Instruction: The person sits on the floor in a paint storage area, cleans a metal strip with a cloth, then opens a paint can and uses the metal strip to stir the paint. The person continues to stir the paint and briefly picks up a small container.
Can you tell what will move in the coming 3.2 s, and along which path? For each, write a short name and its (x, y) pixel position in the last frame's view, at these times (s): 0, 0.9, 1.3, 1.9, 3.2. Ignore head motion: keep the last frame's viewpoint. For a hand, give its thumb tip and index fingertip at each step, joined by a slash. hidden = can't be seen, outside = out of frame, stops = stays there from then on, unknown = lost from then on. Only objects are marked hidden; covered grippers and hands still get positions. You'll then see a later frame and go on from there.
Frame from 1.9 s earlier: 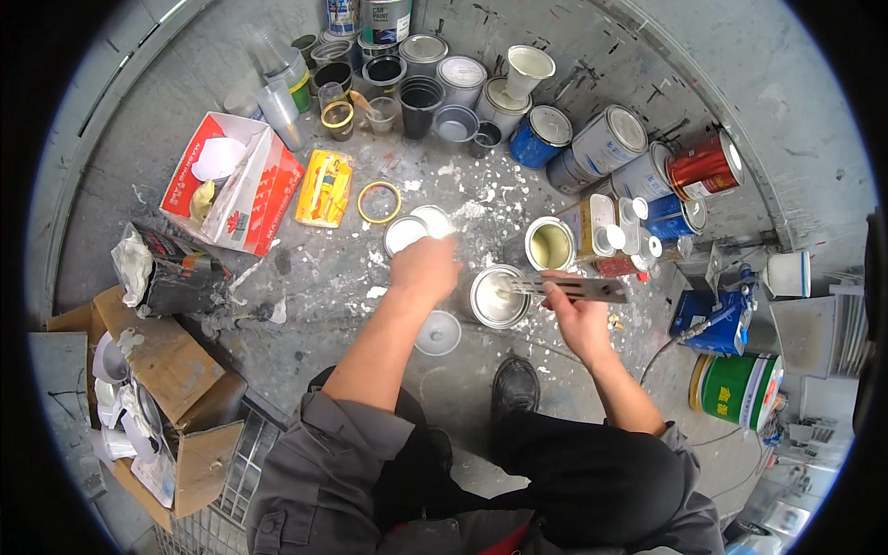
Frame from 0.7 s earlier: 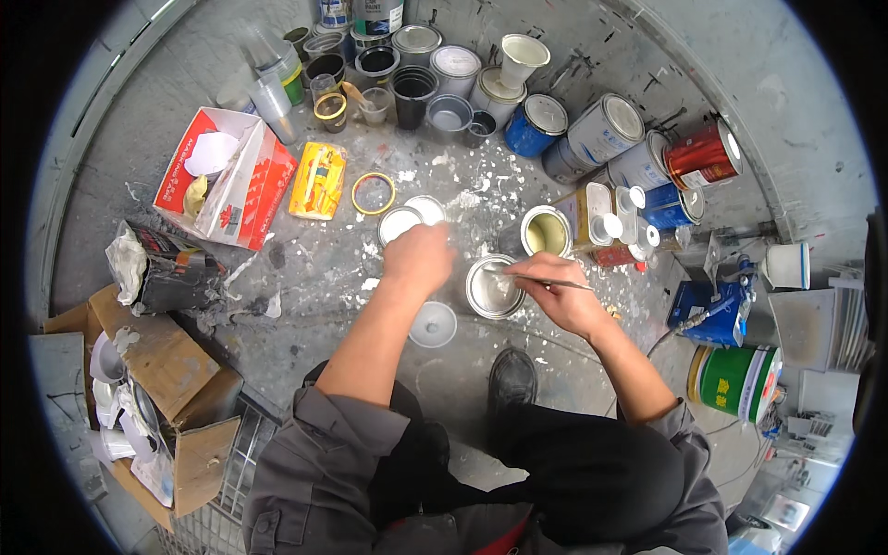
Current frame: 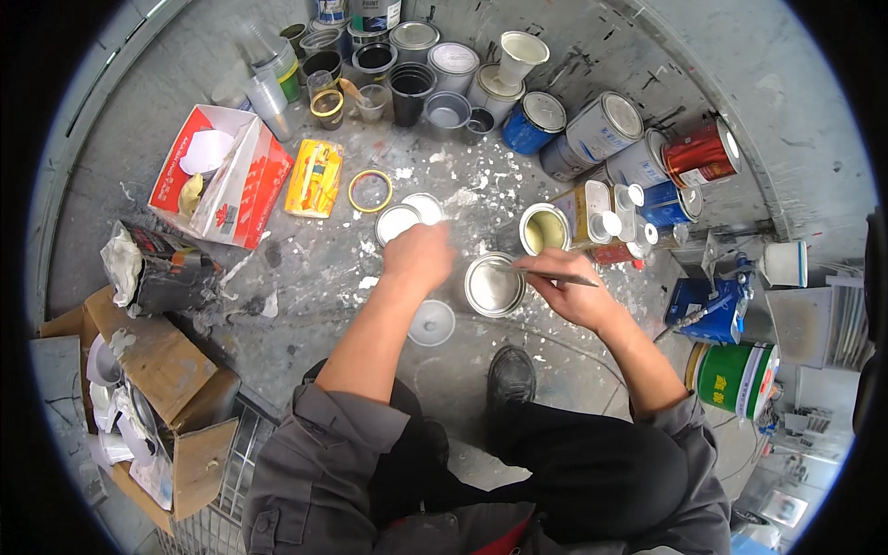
right hand: (530, 280)/(519, 269) (541, 280)/(537, 267) (540, 283)/(535, 269) (536, 287)/(533, 274) (537, 287)/(533, 277)

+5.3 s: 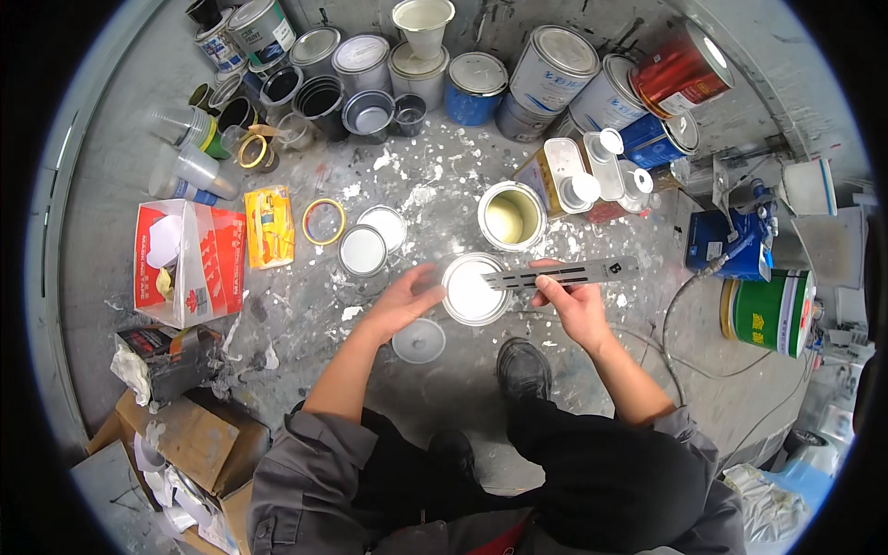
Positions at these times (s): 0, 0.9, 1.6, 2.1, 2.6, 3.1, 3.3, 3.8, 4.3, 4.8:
slotted metal stirring strip: (555, 275) (565, 306) (564, 299) (563, 286) (562, 283) (565, 276) (571, 275) (581, 280) (583, 276) (544, 292)
left hand: (443, 290)/(433, 267) (457, 288)/(448, 267) (459, 287)/(449, 269) (456, 284)/(447, 268) (451, 284)/(445, 269) (427, 244)/(433, 249) (425, 239)/(429, 243) (415, 230)/(423, 231) stops
right hand: (539, 279)/(532, 266) (543, 300)/(533, 280) (539, 310)/(531, 288) (532, 295)/(526, 275) (536, 283)/(531, 265) (538, 280)/(532, 270) (560, 275)/(550, 272) (627, 272)/(614, 263) (628, 271)/(614, 263) (519, 302)/(508, 284)

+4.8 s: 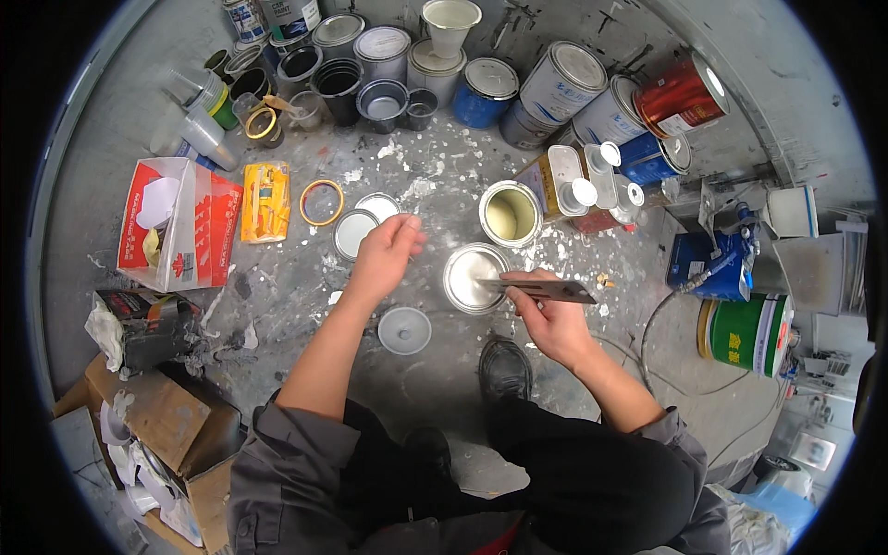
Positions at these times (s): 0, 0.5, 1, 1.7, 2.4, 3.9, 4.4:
slotted metal stirring strip: (537, 287) (551, 282) (554, 282) (549, 281) (564, 274) (565, 283) (558, 286)
left hand: (416, 220)/(419, 224) (418, 224)/(420, 227) (421, 228)/(422, 231) (421, 246)/(418, 247) (422, 251)/(416, 248) (426, 239)/(418, 229) (415, 241)/(409, 229)
right hand: (511, 296)/(503, 278) (524, 292)/(518, 274) (530, 285)/(524, 271) (526, 285)/(522, 271) (555, 272)/(544, 264) (609, 276)/(597, 271) (599, 282)/(587, 279)

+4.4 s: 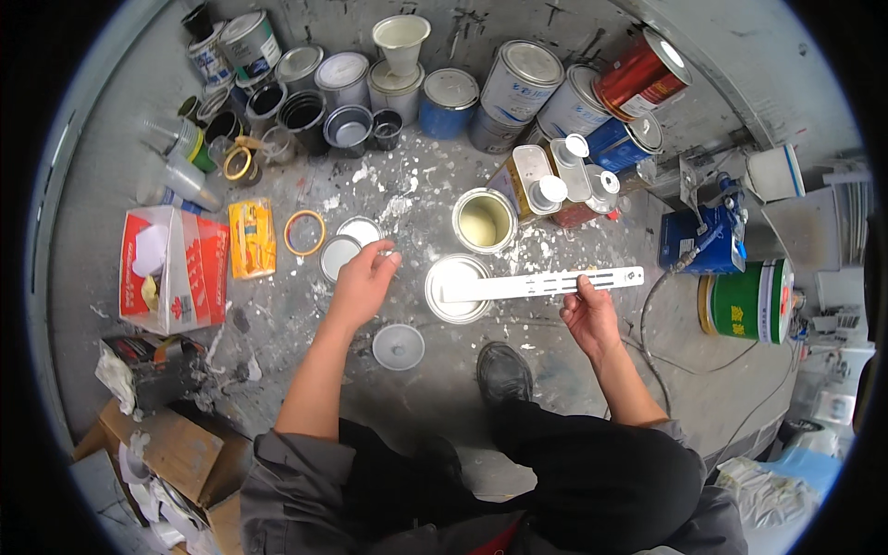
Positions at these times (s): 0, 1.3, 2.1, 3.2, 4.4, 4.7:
slotted metal stirring strip: (544, 284) (502, 349) (516, 340) (520, 313) (526, 315) (527, 314)
white round can lid: (358, 233) (358, 233) (358, 233) (358, 233) (358, 233) (418, 240)
grey-white round can lid: (340, 257) (340, 257) (340, 257) (332, 265) (307, 268) (307, 268)
left hand: (396, 259)/(390, 247) (399, 262)/(395, 253) (438, 214)/(433, 215) (346, 286)/(325, 256) (364, 238)/(362, 236) (375, 242)/(371, 237)
right hand: (585, 275)/(572, 274) (495, 337)/(476, 316) (507, 339)/(494, 319) (511, 318)/(501, 299) stops

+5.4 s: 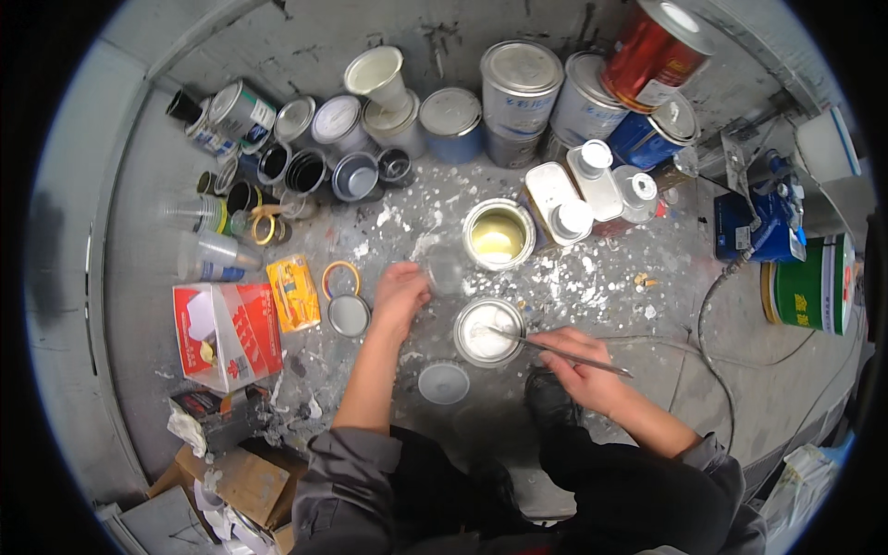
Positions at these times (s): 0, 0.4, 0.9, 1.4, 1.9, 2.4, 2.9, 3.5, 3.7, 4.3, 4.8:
slotted metal stirring strip: (558, 351) (562, 355) (566, 351) (561, 350) (564, 349) (558, 342) (549, 323) (542, 286) (545, 290) (559, 323) (553, 307)
grey can with yellowish interior: (498, 234) (498, 234) (498, 234) (499, 235) (447, 99) (445, 80) stops
white round can lid: (444, 268) (495, 228) (507, 228) (500, 232) (448, 83) (441, 57) stops
left hand: (427, 278)/(416, 266) (486, 276)/(493, 268) (509, 264)/(512, 246) (500, 268)/(510, 225) (448, 122)/(444, 70) (406, 194)/(395, 166) (410, 342)/(412, 325) (267, 346)/(270, 330) (209, 281)/(212, 270) (172, 206)/(160, 204) (154, 201)/(139, 206)
right hand: (545, 357)/(533, 338) (541, 360)/(531, 338) (544, 357)/(532, 334) (542, 353)/(530, 333) (544, 354)/(532, 331) (539, 349)/(527, 327) (537, 329)/(531, 314) (531, 296)/(527, 288) (537, 302)/(532, 294) (560, 341)/(553, 327) (555, 322)/(549, 316)

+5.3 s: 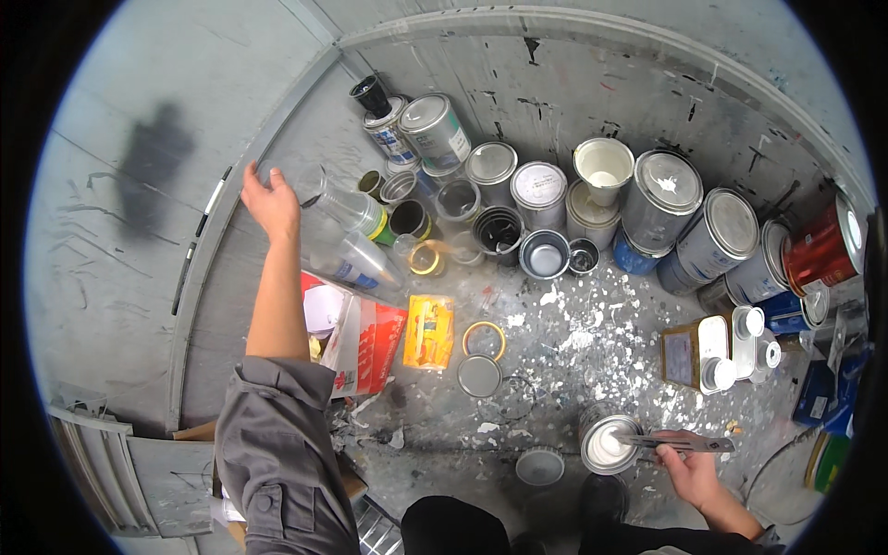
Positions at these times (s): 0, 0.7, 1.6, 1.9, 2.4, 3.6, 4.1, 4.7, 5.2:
slotted metal stirring strip: (673, 443) (680, 430) (680, 430) (680, 430) (669, 430) (738, 459) (767, 529) hidden (731, 484)
open can of white paint: (610, 444) (610, 444) (610, 444) (610, 444) (612, 436) (653, 444) (673, 450) (666, 456) (678, 455)
clear plastic cup: (294, 183) (637, 454) (676, 448) stops
left hand: (275, 168)/(250, 162) (585, 417)/(608, 386) (557, 409)/(560, 393) (558, 416)/(560, 402) (579, 439)/(572, 411) (617, 430)/(607, 397) (638, 436)/(625, 404) (627, 441)/(608, 408) (642, 440)/(618, 403)
right hand: (661, 450)/(657, 442) (672, 489)/(665, 476) (689, 443)/(695, 436) (697, 448)/(716, 430) (677, 419)/(672, 407) (706, 465)/(707, 444) (761, 523)/(768, 499) unknown

